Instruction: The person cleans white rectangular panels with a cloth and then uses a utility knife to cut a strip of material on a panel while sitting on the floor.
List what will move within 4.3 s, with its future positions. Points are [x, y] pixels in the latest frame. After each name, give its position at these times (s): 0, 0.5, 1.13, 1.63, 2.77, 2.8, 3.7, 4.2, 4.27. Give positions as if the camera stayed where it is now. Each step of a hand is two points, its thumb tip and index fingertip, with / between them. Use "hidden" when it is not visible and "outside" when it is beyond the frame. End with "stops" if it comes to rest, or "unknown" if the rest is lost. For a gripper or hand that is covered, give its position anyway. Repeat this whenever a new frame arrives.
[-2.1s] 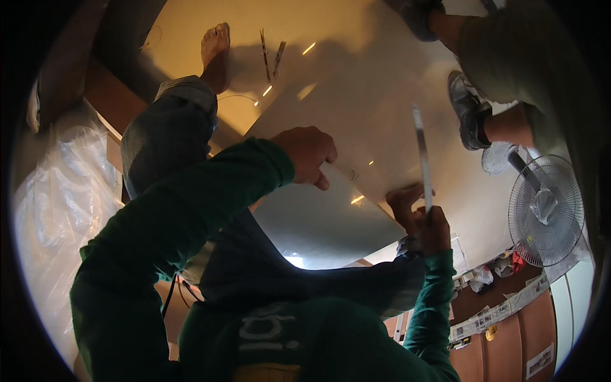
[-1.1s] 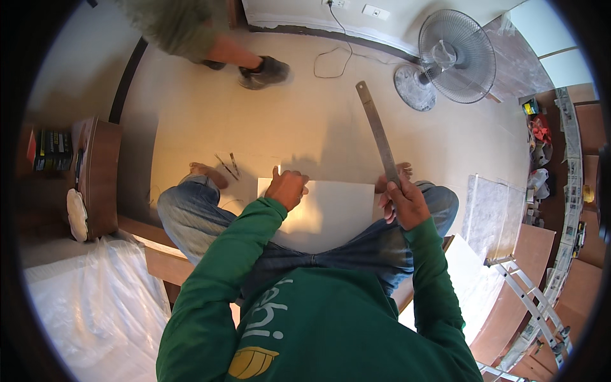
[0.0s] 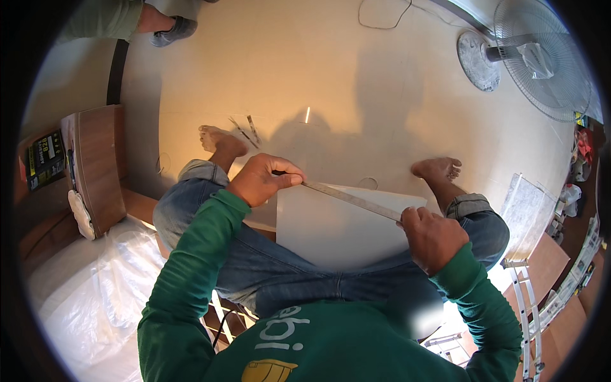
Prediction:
steel ruler: [348, 198] [348, 200] [350, 193] [349, 200] [364, 199] [365, 199] [378, 195] [389, 197] [393, 196]
left hand: [300, 180]/[302, 175] [299, 174]/[300, 178] [305, 173]/[306, 177] [302, 174]/[303, 173] [322, 186]/[321, 182] [323, 186]/[322, 182] [346, 193]/[344, 188] [363, 189]/[342, 194] [368, 189]/[341, 196]
right hand: [405, 225]/[416, 224] [408, 229]/[411, 226] [405, 213]/[405, 209] [413, 233]/[416, 230] [419, 229]/[418, 224] [419, 228]/[419, 223] [419, 211]/[420, 208] [430, 213]/[428, 209] [431, 214]/[430, 211]

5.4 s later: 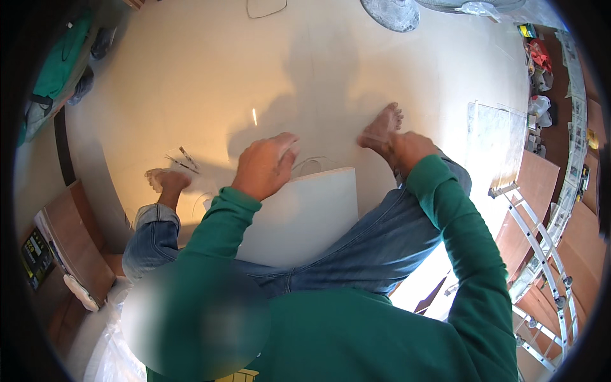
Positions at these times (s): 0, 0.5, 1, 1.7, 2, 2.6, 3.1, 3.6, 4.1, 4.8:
steel ruler: hidden [346, 92] [322, 93] [265, 134] [264, 189] [255, 199] [253, 194] [247, 196] [234, 200] [223, 204]
left hand: [302, 159]/[297, 151] [285, 148]/[283, 150] [280, 146]/[273, 137] [229, 155]/[219, 154] [256, 202]/[243, 199] [238, 211]/[218, 217] [235, 202]/[220, 206] [228, 204]/[215, 210] [210, 211]/[199, 217] [198, 214]/[190, 221]
right hand: [391, 151]/[392, 146] [379, 118]/[381, 123] [362, 116]/[359, 125] [353, 116]/[363, 78] [317, 187]/[309, 169] [323, 213]/[311, 176] [319, 216]/[314, 176] [314, 216]/[309, 179] [299, 218]/[291, 180] [287, 213]/[280, 183]

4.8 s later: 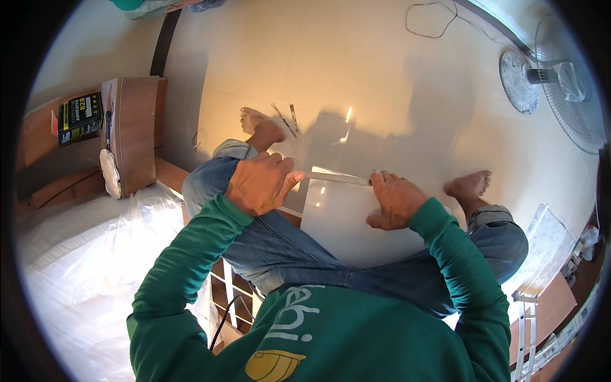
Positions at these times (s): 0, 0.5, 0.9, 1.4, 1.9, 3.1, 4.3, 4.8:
steel ruler: [325, 178] [324, 178] [323, 171] [329, 131] [294, 101] [315, 119] [324, 115] [326, 115]
left hand: [302, 174]/[284, 175] [298, 173]/[284, 171] [298, 167]/[284, 166] [289, 137]/[280, 133] [256, 128]/[242, 142] [278, 135]/[266, 141] stops
right hand: [374, 217]/[380, 188] [378, 213]/[379, 188] [375, 210]/[377, 186] [382, 152]/[406, 110] [372, 160]/[376, 153] [330, 167]/[334, 165] [399, 188]/[401, 189] [400, 175]/[409, 175]

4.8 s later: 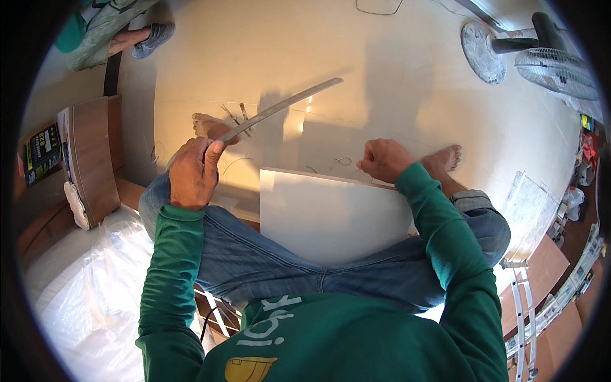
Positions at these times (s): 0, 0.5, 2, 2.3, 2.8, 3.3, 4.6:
steel ruler: [271, 110] [275, 112] [310, 178] [306, 184] [296, 178] [286, 176] [275, 178]
left hand: [220, 142]/[212, 149] [223, 142]/[213, 148] [289, 183]/[270, 178] [283, 188]/[265, 184] [276, 184]/[257, 179] [267, 177]/[252, 173] [250, 183]/[233, 180]
right hand: [362, 162]/[372, 161] [355, 168]/[358, 159] [354, 223]/[370, 187] [351, 229]/[368, 187] [343, 226]/[362, 186] [328, 220]/[351, 183] [321, 220]/[334, 179]

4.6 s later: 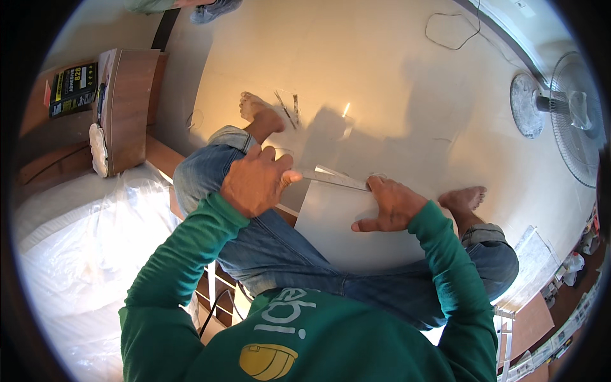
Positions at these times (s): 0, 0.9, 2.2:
steel ruler: [323, 178] [319, 146] [324, 80]
left hand: [302, 177]/[281, 169] [294, 141]/[282, 139] [281, 109]/[276, 132]
right hand: [355, 228]/[374, 193] [353, 199]/[374, 161] [288, 184]/[302, 163]

